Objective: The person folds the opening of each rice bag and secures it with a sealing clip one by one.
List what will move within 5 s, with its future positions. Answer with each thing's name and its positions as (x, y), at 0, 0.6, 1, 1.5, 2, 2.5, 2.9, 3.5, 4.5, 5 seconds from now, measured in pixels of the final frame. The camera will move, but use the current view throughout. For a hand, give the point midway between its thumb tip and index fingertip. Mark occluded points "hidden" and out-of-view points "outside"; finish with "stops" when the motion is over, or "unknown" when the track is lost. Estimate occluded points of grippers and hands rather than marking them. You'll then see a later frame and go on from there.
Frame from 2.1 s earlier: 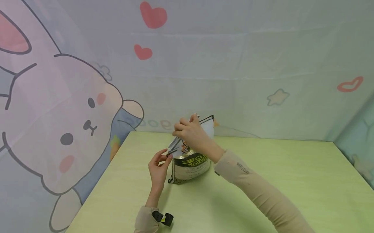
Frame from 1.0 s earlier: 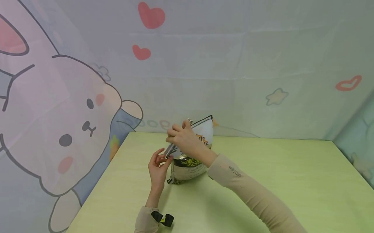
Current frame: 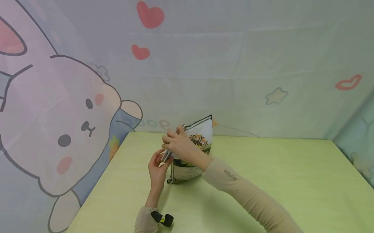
right hand: (167, 146) (166, 149) (166, 149) (167, 148) (166, 147) (169, 140) (172, 136) (179, 127) stops

